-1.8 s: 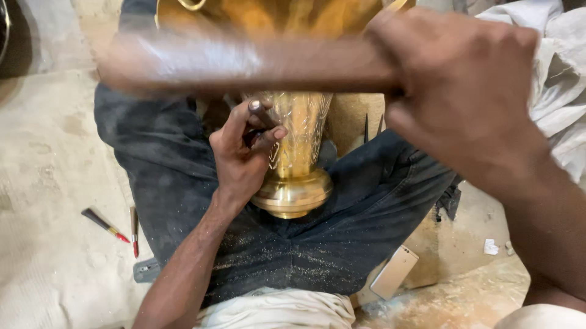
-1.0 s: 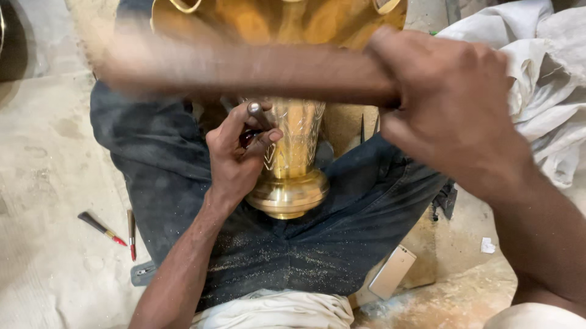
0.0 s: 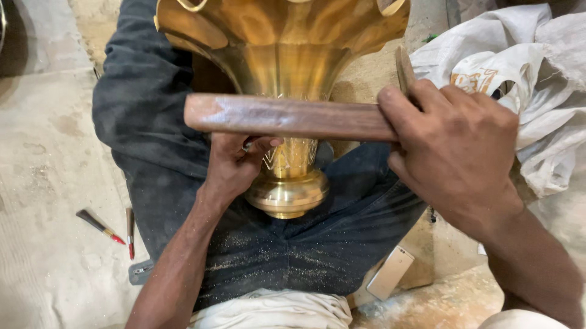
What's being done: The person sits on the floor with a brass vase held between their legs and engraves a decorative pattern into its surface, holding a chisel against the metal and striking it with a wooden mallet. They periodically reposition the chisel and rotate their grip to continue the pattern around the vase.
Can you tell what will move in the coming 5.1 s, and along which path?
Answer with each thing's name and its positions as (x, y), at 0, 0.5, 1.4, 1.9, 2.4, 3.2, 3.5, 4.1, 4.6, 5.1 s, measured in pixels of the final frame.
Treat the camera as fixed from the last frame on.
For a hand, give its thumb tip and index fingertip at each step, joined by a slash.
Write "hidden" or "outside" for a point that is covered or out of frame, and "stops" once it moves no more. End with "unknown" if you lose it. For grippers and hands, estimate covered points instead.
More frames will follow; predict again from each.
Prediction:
wooden mallet stick: (311, 119) (349, 100) (335, 97) (332, 104) (400, 83) (327, 81) (307, 79) (291, 106) (295, 95) (295, 96)
metal engraving chisel: (276, 123) (291, 121) (292, 125) (290, 126) (256, 98) (269, 115) (270, 115) (270, 121) (271, 118) (266, 112)
left hand: (278, 138)/(277, 127) (294, 138)/(298, 105) (292, 136)/(295, 111) (290, 136)/(297, 112) (270, 117)/(265, 88) (281, 131)/(276, 107) (280, 129)/(276, 102) (277, 123)/(281, 104) (277, 123)/(282, 98) (275, 115)/(276, 89)
right hand: (392, 126)/(397, 106) (391, 138)/(399, 115) (406, 125)/(404, 101) (401, 141)/(400, 113) (369, 169)/(399, 124) (382, 154)/(390, 96) (370, 163)/(370, 107) (371, 173)/(372, 122) (374, 172)/(380, 122) (379, 178)/(385, 128)

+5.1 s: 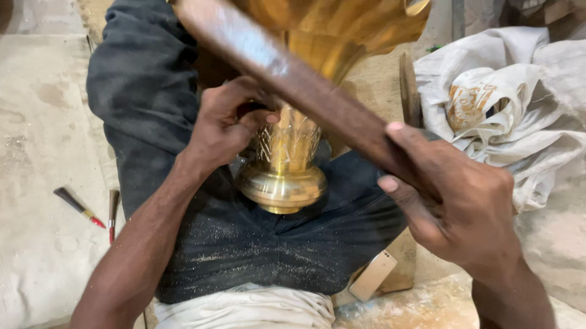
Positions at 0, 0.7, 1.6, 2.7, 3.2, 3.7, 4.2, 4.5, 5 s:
wooden mallet stick: (307, 90) (311, 78) (296, 97) (288, 67) (285, 76) (326, 63) (325, 60) (425, 68) (423, 69)
metal engraving chisel: (273, 104) (275, 98) (270, 110) (261, 95) (264, 99) (260, 90) (261, 91) (190, 54) (269, 118)
left hand: (281, 108)/(287, 81) (289, 111)/(287, 93) (278, 111)/(287, 90) (282, 96)/(268, 64) (283, 97)/(273, 70) (283, 98)/(273, 70) (284, 101)/(276, 70) (233, 73)/(202, 43) (282, 139)/(278, 110)
right hand: (383, 182)/(396, 133) (373, 159)/(381, 98) (377, 176)/(384, 120) (367, 118)/(359, 57) (358, 130)/(357, 66) (361, 135)/(358, 79) (368, 139)/(367, 91) (391, 136)/(434, 65) (372, 99)/(395, 85)

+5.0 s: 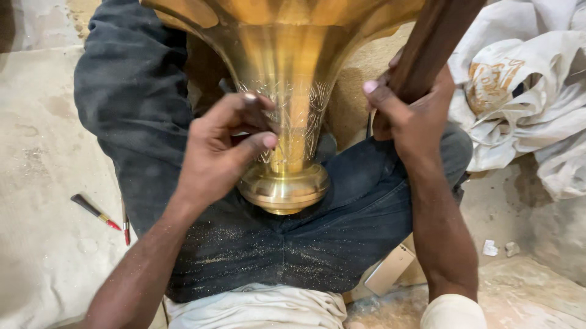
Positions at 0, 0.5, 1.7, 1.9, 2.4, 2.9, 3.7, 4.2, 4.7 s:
wooden mallet stick: (432, 46) (306, 86) (465, 83) (409, 86) (408, 90) (409, 95) (462, 83) stops
metal engraving chisel: (260, 115) (309, 141) (307, 139) (306, 137) (306, 134) (306, 134) (307, 130) stops
left hand: (276, 138)/(270, 105) (299, 158)/(317, 124) (284, 151)/(312, 126) (291, 151)/(309, 129) (296, 149)/(312, 122) (300, 149)/(312, 123) (298, 142)/(311, 118) (294, 140)/(313, 114) (289, 137)/(310, 113)
right hand: (374, 85)/(400, 68) (349, 121)/(360, 99) (378, 126)/(383, 117) (377, 126)/(387, 111) (379, 124)/(391, 108) (379, 126)/(392, 108) (373, 124)/(389, 123) (378, 126)/(391, 117) (379, 127)/(397, 126)

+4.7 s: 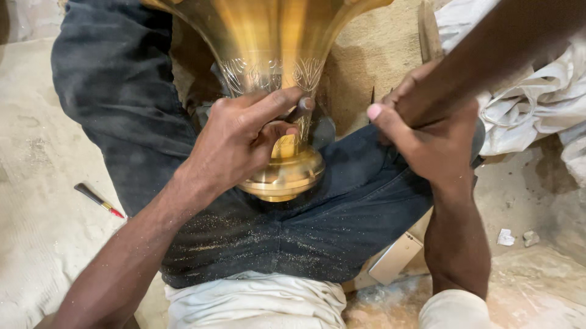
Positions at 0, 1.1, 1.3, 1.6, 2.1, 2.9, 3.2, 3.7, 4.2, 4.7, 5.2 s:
wooden mallet stick: (481, 57) (353, 89) (467, 53) (329, 88) (339, 78) (490, 47) (413, 80) (401, 84) (427, 73) (336, 88) (349, 105)
metal engraving chisel: (299, 111) (296, 107) (295, 107) (288, 111) (290, 107) (293, 99) (293, 100) (295, 100) (295, 101) (288, 108) (285, 114)
left hand: (281, 123)/(301, 96) (293, 123)/(300, 94) (294, 123)/(300, 95) (288, 119)/(298, 90) (280, 116)/(293, 91) (280, 113)/(295, 88) (288, 116)/(295, 88) (282, 115)/(298, 86) (292, 118)/(299, 85) (281, 118)/(299, 87) (276, 125)/(287, 114)
right hand: (381, 110)/(401, 108) (391, 113)/(401, 95) (390, 112)/(407, 91) (394, 111)/(403, 93) (406, 117)/(410, 98) (393, 109)/(410, 100) (402, 109)/(409, 92) (400, 112)/(408, 95) (401, 118)/(412, 99) (396, 118)/(407, 96) (402, 144)/(409, 118)

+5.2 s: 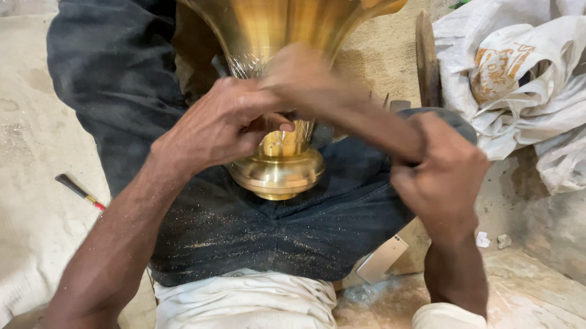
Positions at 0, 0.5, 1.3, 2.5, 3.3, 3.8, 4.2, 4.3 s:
wooden mallet stick: (353, 110) (396, 88) (383, 118) (390, 97) (400, 86) (351, 95) (469, 74) (476, 70)
metal engraving chisel: (289, 115) (302, 96) (304, 98) (298, 92) (300, 86) (296, 88) (255, 44) (267, 57)
left hand: (280, 125)/(292, 115) (300, 114)/(311, 82) (296, 110)/(306, 90) (294, 106)/(306, 77) (294, 101)/(307, 72) (297, 101)/(305, 70) (275, 78)/(259, 31) (284, 84)/(278, 43)
right hand: (401, 149)/(410, 126) (377, 174)/(396, 152) (374, 201)/(405, 175) (398, 194)/(421, 168) (388, 190)/(415, 166) (383, 183)/(407, 155) (437, 168)/(445, 137) (426, 159)/(443, 123)

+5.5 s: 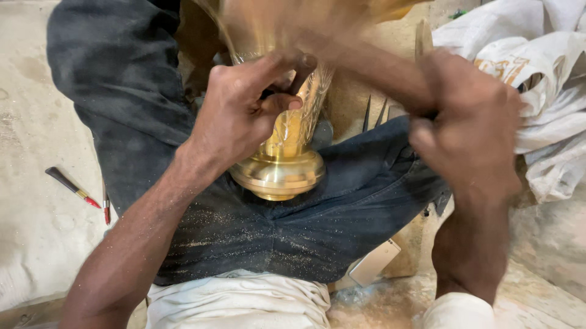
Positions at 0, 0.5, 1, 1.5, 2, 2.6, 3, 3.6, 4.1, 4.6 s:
wooden mallet stick: (353, 59) (340, 54) (339, 52) (395, 58) (477, 32) (366, 57) (372, 31) (489, 30) (406, 46) (339, 65)
metal engraving chisel: (299, 80) (297, 81) (297, 80) (297, 76) (294, 75) (294, 74) (293, 75) (293, 76) (292, 79) (287, 87)
left hand: (299, 98)/(304, 61) (298, 99)/(303, 64) (296, 96)/(303, 63) (293, 96)/(301, 63) (293, 94)/(302, 59) (290, 95)/(298, 59) (287, 93)/(296, 63) (285, 92)/(299, 62) (287, 94)/(295, 69) (288, 100)/(295, 72)
right hand: (428, 98)/(433, 70) (431, 93)/(431, 70) (429, 86)/(438, 73) (435, 99)/(440, 91) (413, 84)/(439, 78) (434, 83)/(438, 71) (420, 70)/(437, 60) (422, 79)/(440, 63) (409, 97)/(421, 75) (427, 111)/(428, 87)

